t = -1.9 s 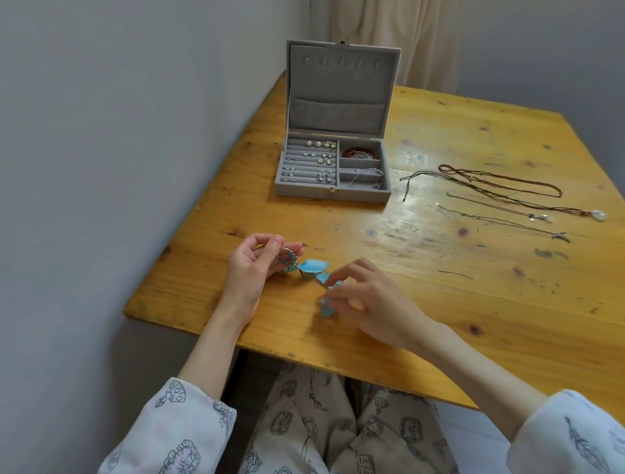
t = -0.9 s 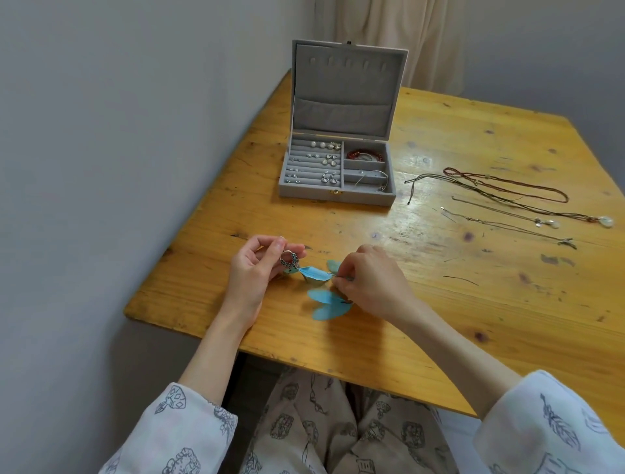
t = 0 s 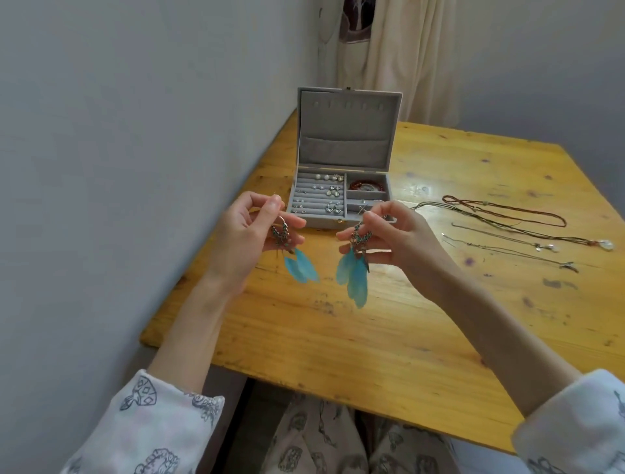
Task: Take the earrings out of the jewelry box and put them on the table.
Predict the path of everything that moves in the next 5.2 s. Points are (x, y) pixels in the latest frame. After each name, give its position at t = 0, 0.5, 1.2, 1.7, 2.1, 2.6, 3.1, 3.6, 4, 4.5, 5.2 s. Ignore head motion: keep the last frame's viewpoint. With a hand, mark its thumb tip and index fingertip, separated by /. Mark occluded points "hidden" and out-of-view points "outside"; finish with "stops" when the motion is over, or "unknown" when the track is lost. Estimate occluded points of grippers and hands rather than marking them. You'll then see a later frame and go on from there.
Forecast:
blue feather earring: (294, 256) (270, 282) (290, 263) (283, 256) stops
blue feather earring: (355, 266) (309, 283) (304, 266) (302, 263) (292, 259) stops
pearl stud earring: (318, 177) (318, 177) (318, 177) (318, 177) (318, 177) (318, 177) (318, 177) (313, 195) (308, 213) (315, 235) (321, 234)
pearl stud earring: (326, 177) (326, 177) (326, 177) (326, 177) (326, 177) (326, 177) (326, 177) (328, 196) (330, 215) (319, 235) (327, 231)
left hand: (277, 195)/(283, 205) (276, 234)/(276, 244) (292, 229)/(290, 233) (288, 236)/(286, 227) (283, 245)/(285, 228) (275, 228)/(280, 209) (315, 168)/(321, 157) (322, 168)/(322, 167) (309, 211)/(309, 210) (316, 226)/(318, 220) (310, 208)/(316, 201)
right hand: (363, 209)/(367, 221) (305, 240)/(308, 247) (295, 235)/(300, 239) (300, 236)/(305, 230) (297, 252)/(296, 246) (301, 225)/(300, 223) (336, 170)/(335, 164) (327, 170)/(327, 171) (326, 213)/(328, 213) (321, 234)/(320, 231) (339, 212)/(334, 210)

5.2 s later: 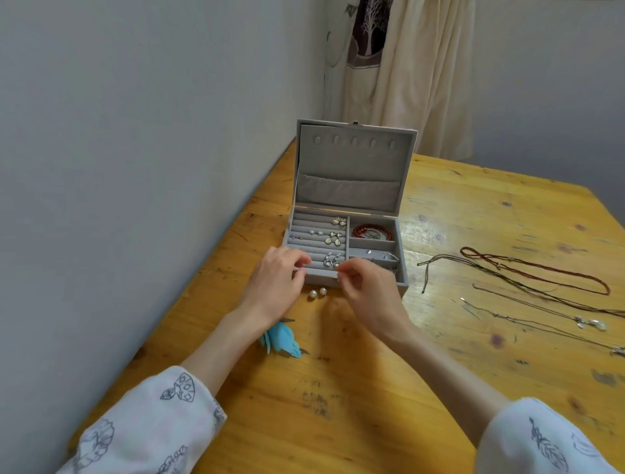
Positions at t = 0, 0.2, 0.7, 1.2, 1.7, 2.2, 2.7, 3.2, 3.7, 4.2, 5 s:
gold stud earring: (336, 221) (336, 221) (337, 221) (339, 220) (336, 217) (352, 304) (362, 304) stops
gold stud earring: (343, 223) (343, 223) (343, 222) (344, 222) (358, 229) (368, 306) (366, 307) (375, 302) stops
small crystal stud earring: (312, 232) hidden hidden hidden hidden hidden hidden hidden hidden (316, 231) (318, 307)
small crystal stud earring: (320, 233) hidden hidden hidden hidden hidden hidden hidden hidden (321, 232) (323, 307)
left hand: (305, 264)/(312, 255) (312, 229)/(320, 222) (335, 217)/(341, 207) (336, 218)/(339, 212) (336, 217)/(340, 211) (353, 299)/(356, 294) (361, 299)/(364, 283) (319, 241)/(327, 236) (316, 224)/(316, 216) (315, 225)/(316, 223) (320, 301)/(323, 292)
right hand: (339, 271)/(333, 267) (355, 232)/(348, 229) (343, 217)/(337, 211) (340, 224)/(342, 219) (350, 234)/(353, 227) (367, 309)/(366, 299) (369, 305)/(367, 293) (367, 255)/(362, 258) (325, 222)/(319, 220) (318, 227)/(319, 228) (319, 298)/(319, 295)

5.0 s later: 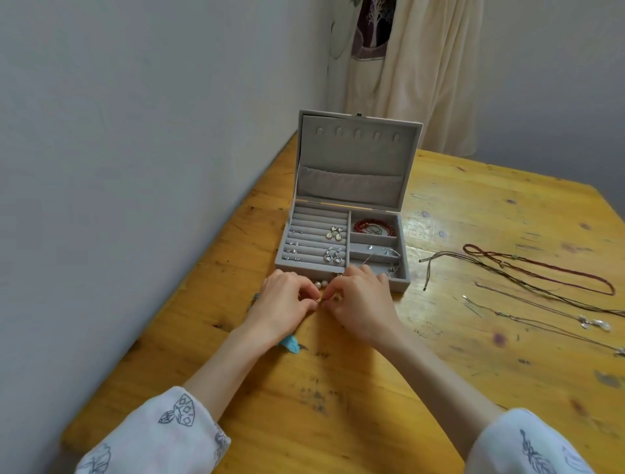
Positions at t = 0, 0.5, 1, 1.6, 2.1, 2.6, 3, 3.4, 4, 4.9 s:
small crystal stud earring: (322, 302) (330, 303) (337, 304) stops
gold oval drop earring: (329, 235) (329, 235) (329, 235) (336, 235) (356, 277) (371, 293) (369, 336) stops
gold oval drop earring: (338, 236) (338, 236) (338, 236) (341, 235) (377, 272) (377, 293) (388, 330) (376, 340) stops
silver drop earring: (328, 256) (328, 256) (328, 256) (328, 256) (328, 256) (328, 256) (328, 256) (328, 256) (328, 256) (323, 272)
silver drop earring: (338, 258) (338, 258) (338, 258) (338, 258) (338, 258) (338, 258) (338, 258) (338, 258) (338, 258) (344, 270)
left hand: (319, 296)/(323, 287) (310, 292)/(319, 282) (325, 224)/(328, 216) (335, 227)/(336, 226) (350, 260)/(349, 260) (368, 279)/(366, 277) (374, 321)/(375, 322) (377, 317)/(377, 316) (315, 243)/(320, 237) (329, 256)/(334, 253)
right hand: (319, 293)/(319, 290) (323, 298)/(323, 290) (348, 224)/(341, 225) (341, 224)/(340, 227) (383, 263)/(386, 265) (387, 284)/(387, 285) (388, 322)/(390, 324) (377, 326)/(377, 329) (352, 245)/(347, 248) (352, 258)/(347, 258)

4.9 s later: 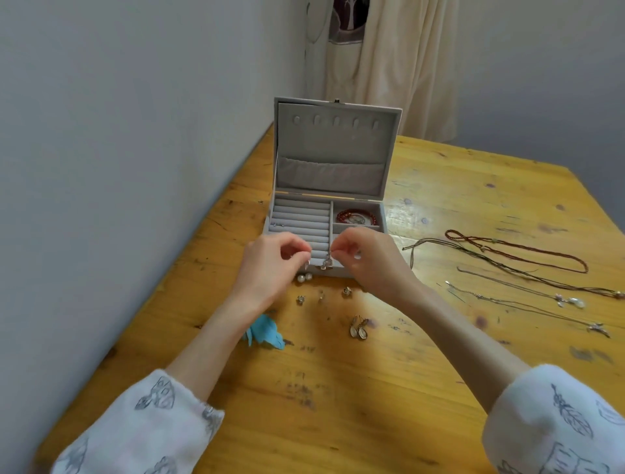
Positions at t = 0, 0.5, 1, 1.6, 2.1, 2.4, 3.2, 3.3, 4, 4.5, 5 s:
silver drop earring: (306, 265) (304, 353) (312, 343) stops
silver drop earring: (327, 262) (322, 361) (321, 348) stops
left hand: (311, 248)/(316, 245) (313, 338)/(311, 339) (314, 321)/(316, 312) (326, 288)/(327, 279) (321, 289)/(319, 281) (294, 275)/(301, 268) (344, 275)/(345, 262) (340, 275)/(340, 262) (272, 223)/(277, 219) (275, 216)/(277, 210) (273, 220)/(273, 219)
right hand: (334, 249)/(329, 250) (324, 340)/(318, 342) (322, 323)/(313, 319) (356, 292)/(353, 288) (352, 293)/(348, 292) (375, 289)/(372, 286) (362, 281)/(364, 274) (363, 282)/(364, 279) (318, 229)/(311, 228) (285, 221)/(280, 220) (279, 219)/(280, 224)

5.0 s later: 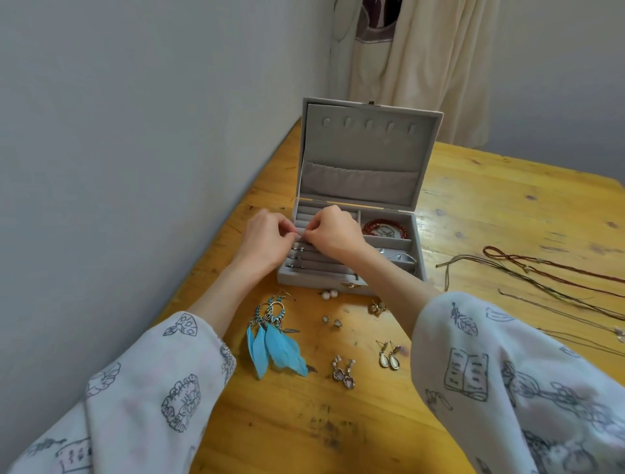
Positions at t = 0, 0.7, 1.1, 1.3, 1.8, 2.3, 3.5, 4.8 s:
tiny stud earring: (298, 234) (388, 405) stops
tiny stud earring: (304, 235) (401, 395) (396, 397) stops
tiny silver stud earring: hidden hidden hidden hidden hidden (298, 248) (335, 404) (340, 418)
tiny silver stud earring: hidden hidden hidden hidden hidden (303, 249) (361, 400) (355, 418)
left hand: (296, 230)/(296, 229) (390, 395)/(392, 395) (387, 398)/(388, 383) (386, 400)/(389, 382) (333, 320)/(342, 312) (294, 245)/(298, 229) (334, 402)/(333, 397) (279, 247)/(285, 234)
right hand: (302, 229)/(303, 234) (400, 395)/(402, 398) (401, 401)/(400, 398) (405, 404)/(402, 400) (383, 314)/(376, 313) (310, 242)/(299, 237) (362, 402)/(363, 400) (325, 256)/(318, 246)

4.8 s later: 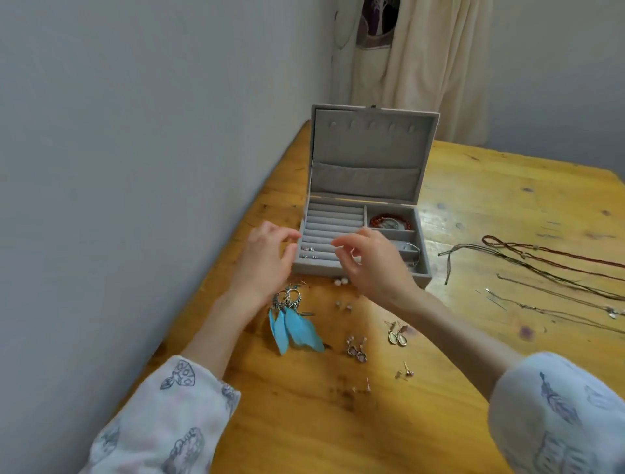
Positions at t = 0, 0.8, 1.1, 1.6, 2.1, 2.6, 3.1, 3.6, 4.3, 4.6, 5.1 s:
small metal stud earring: hidden hidden (305, 252) (384, 376) (403, 396) (402, 391) (402, 391) (402, 391) (402, 391) (402, 391) hidden
small metal stud earring: hidden hidden (312, 252) (412, 357) (409, 392) (415, 390) (418, 395) (418, 395) (418, 395) (418, 395) hidden
little silver stud earring: hidden hidden hidden (309, 259) (309, 259) (309, 259) (309, 259) (309, 259) (310, 256) (313, 261) (363, 428)
little silver stud earring: hidden hidden hidden (317, 260) (317, 260) (317, 260) (317, 260) (317, 260) (315, 257) (336, 262) (378, 427)
left hand: (294, 239)/(299, 228) (308, 241)/(307, 236) (304, 239)/(303, 235) (383, 373)/(381, 369) (406, 394)/(402, 380) (394, 386)/(391, 369) (298, 266)/(298, 244) (303, 251)/(306, 243) (307, 250)/(305, 252) (314, 253)/(314, 253) (361, 414)/(359, 412)
right hand: (336, 245)/(330, 237) (311, 242)/(307, 246) (316, 242)/(316, 255) (413, 358)/(412, 361) (413, 396)/(416, 396) (421, 389)/(425, 393) (348, 264)/(339, 253) (321, 254)/(310, 252) (314, 252)/(315, 257) (335, 255)/(334, 265) (374, 420)/(376, 417)

